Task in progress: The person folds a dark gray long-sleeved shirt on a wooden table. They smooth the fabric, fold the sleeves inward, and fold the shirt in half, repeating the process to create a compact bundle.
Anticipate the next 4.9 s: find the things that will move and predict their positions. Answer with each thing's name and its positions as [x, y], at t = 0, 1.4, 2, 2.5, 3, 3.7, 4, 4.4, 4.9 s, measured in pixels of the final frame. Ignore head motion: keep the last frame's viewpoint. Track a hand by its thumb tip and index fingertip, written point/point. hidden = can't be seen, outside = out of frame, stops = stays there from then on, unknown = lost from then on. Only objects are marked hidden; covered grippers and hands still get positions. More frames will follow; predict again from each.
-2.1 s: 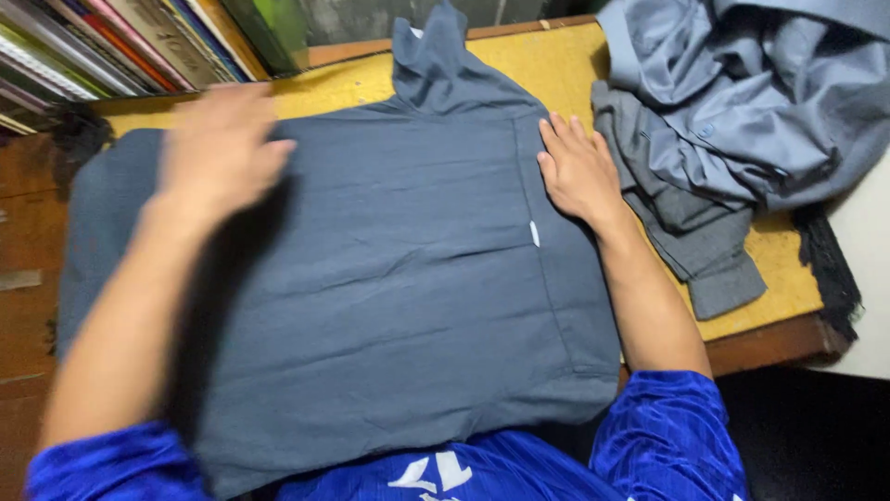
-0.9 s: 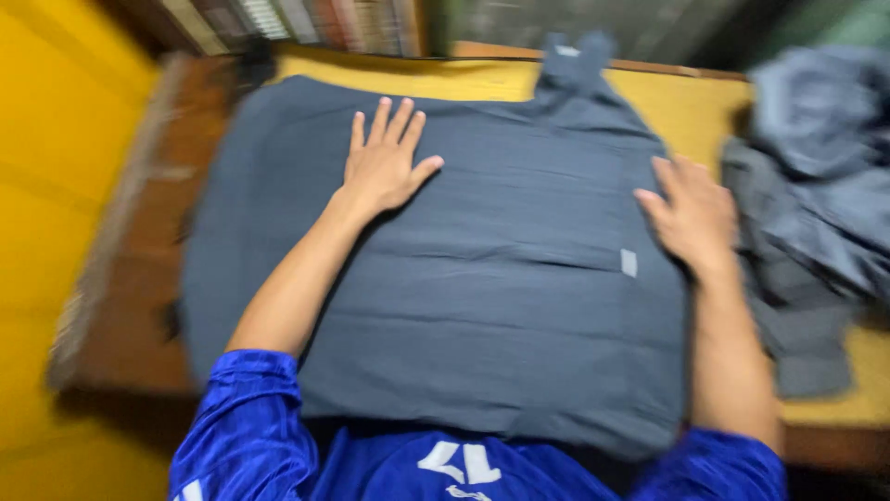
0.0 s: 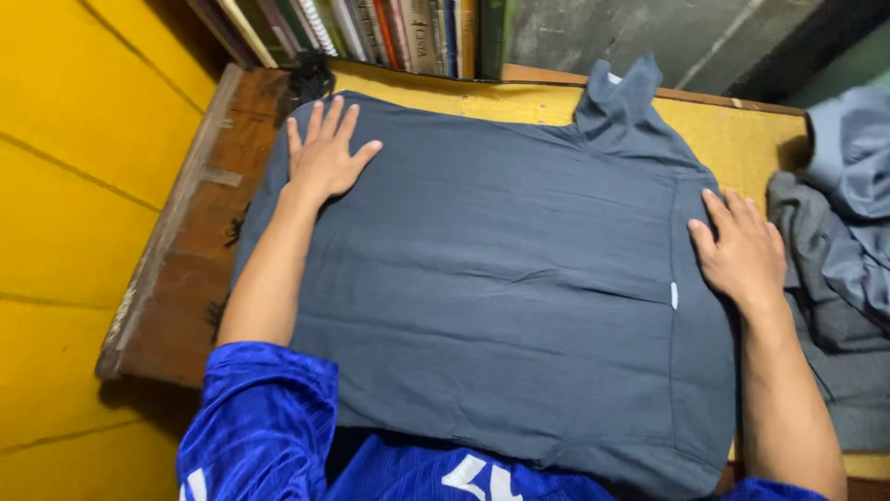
dark gray shirt: [489, 276] [490, 296] [495, 320] [473, 301] [478, 263] [501, 256] [483, 274] [484, 252] [489, 247]
left hand: [375, 145]/[350, 109] [332, 154]/[327, 139] [313, 226]/[316, 218] [419, 190]/[422, 176] [393, 154]/[388, 136] [322, 157]/[324, 149] [313, 161]/[316, 150] [319, 104]/[322, 95] [313, 122]/[320, 81]
right hand: [694, 226]/[714, 193] [739, 172]/[749, 163] [710, 279]/[721, 254] [704, 219]/[710, 215] [731, 208]/[740, 196] [786, 132]/[784, 120] [708, 166]/[707, 163] [727, 160]/[725, 154] [716, 159]/[715, 151]

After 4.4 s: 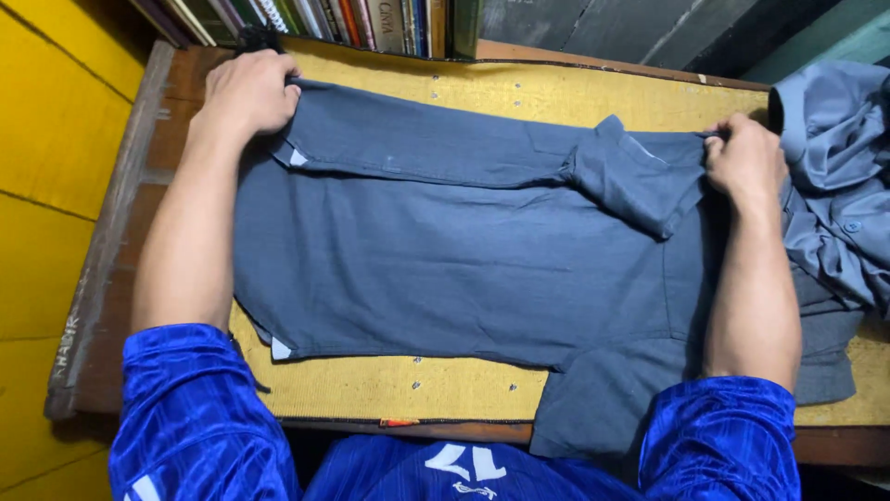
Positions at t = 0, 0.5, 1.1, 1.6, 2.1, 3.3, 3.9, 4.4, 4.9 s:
dark gray shirt: [480, 244] [483, 238] [478, 259] [478, 259] [478, 259] [494, 238] [500, 255] [492, 253] [482, 234]
left hand: [289, 87]/[290, 75] [282, 108]/[285, 58] [331, 259]/[294, 206] [394, 332]/[379, 271] [344, 300]/[337, 255] [613, 148]/[608, 114] [605, 157]/[616, 129] [561, 182]/[569, 179] [565, 155]/[568, 115]
right hand: [718, 141]/[716, 134] [707, 140]/[705, 131] [508, 275]/[510, 223] [517, 321]/[526, 263] [506, 291]/[504, 244] [710, 182]/[739, 163] [728, 203]/[761, 177] [717, 237]/[721, 218] [693, 196]/[707, 170]

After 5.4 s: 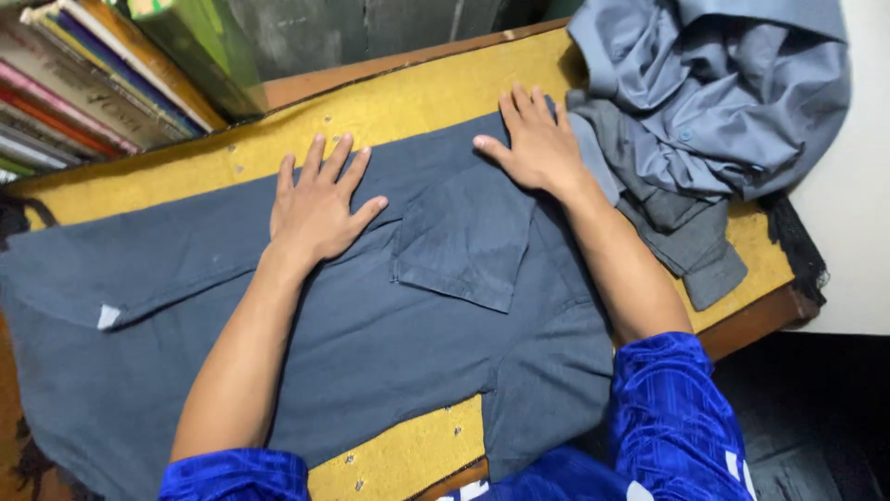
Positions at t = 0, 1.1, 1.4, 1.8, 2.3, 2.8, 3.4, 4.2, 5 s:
left hand: [380, 202]/[363, 151] [379, 204]/[364, 157] [379, 204]/[364, 158] [378, 203]/[362, 157] [350, 215]/[335, 169] [133, 250]/[75, 228] [370, 209]/[360, 167] [338, 190]/[327, 148] [135, 251]/[85, 221]
right hand: [481, 142]/[508, 94] [473, 149]/[493, 113] [411, 176]/[425, 125] [479, 153]/[493, 119] [370, 202]/[367, 159] [376, 200]/[375, 153] [400, 176]/[388, 144] stops

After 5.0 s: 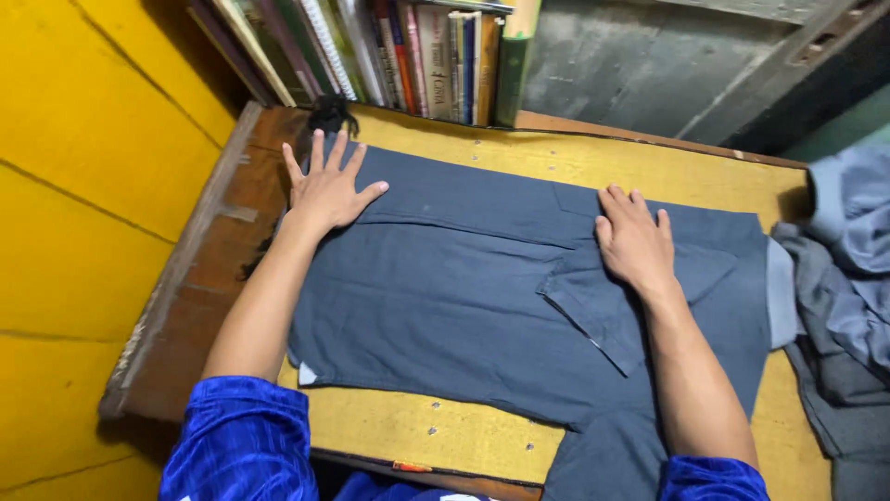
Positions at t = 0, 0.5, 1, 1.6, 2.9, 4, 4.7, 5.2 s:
left hand: [379, 184]/[359, 150] [598, 230]/[603, 193] [393, 183]/[374, 148] [586, 207]/[599, 179] [590, 230]/[592, 190] [596, 222]/[597, 186] [422, 188]/[399, 156] [619, 231]/[615, 191]
right hand: [600, 221]/[602, 193] [635, 212]/[652, 189] [626, 216]/[646, 191] [631, 217]/[649, 191] [623, 219]/[640, 194] [639, 219]/[651, 193] [632, 224]/[647, 199] [687, 221]/[700, 198]

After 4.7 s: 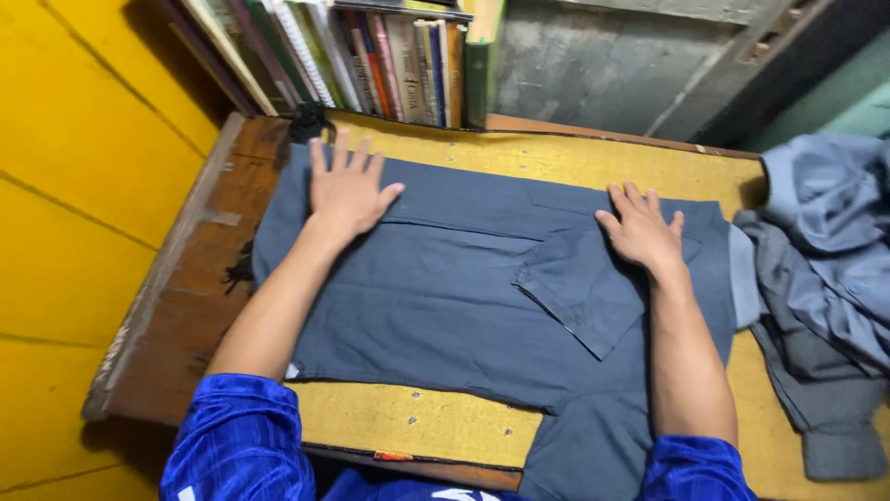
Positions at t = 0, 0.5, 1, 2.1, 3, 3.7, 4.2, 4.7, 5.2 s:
left hand: [400, 186]/[378, 156] [588, 219]/[583, 183] [374, 188]/[350, 155] [434, 188]/[420, 159] [580, 221]/[582, 188] [426, 182]/[410, 145] [567, 225]/[564, 190] [386, 192]/[366, 156] [374, 182]/[366, 154]
right hand: [601, 212]/[614, 189] [651, 207]/[663, 186] [644, 218]/[658, 193] [647, 210]/[658, 190] [646, 202]/[656, 180] [644, 205]/[659, 184] [638, 206]/[649, 185] [642, 204]/[661, 171] [406, 204]/[411, 165]

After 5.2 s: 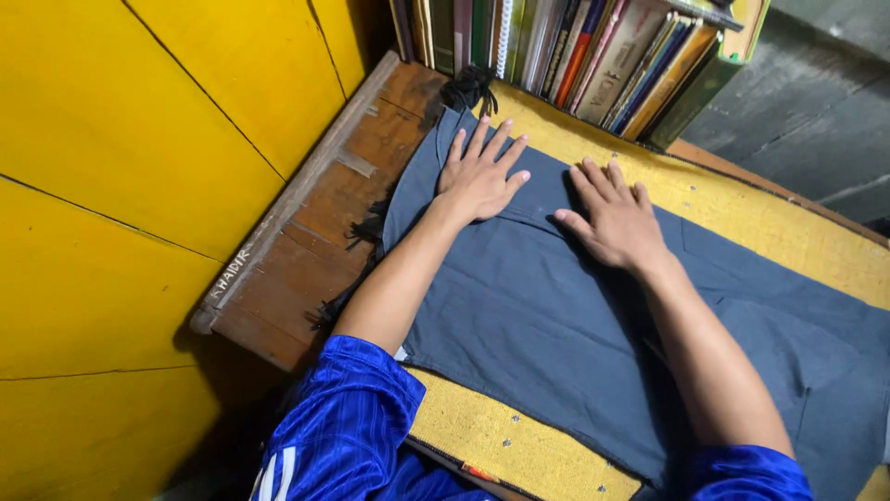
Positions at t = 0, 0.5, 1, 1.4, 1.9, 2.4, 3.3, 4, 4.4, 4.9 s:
right hand: [559, 213]/[573, 170] [707, 280]/[728, 253] [732, 263]/[768, 242] [565, 227]/[576, 183] [827, 319]/[862, 306] [551, 216]/[562, 170] [747, 270]/[774, 241] [720, 283]/[737, 256] [773, 285]/[800, 268] [559, 233]/[576, 191]

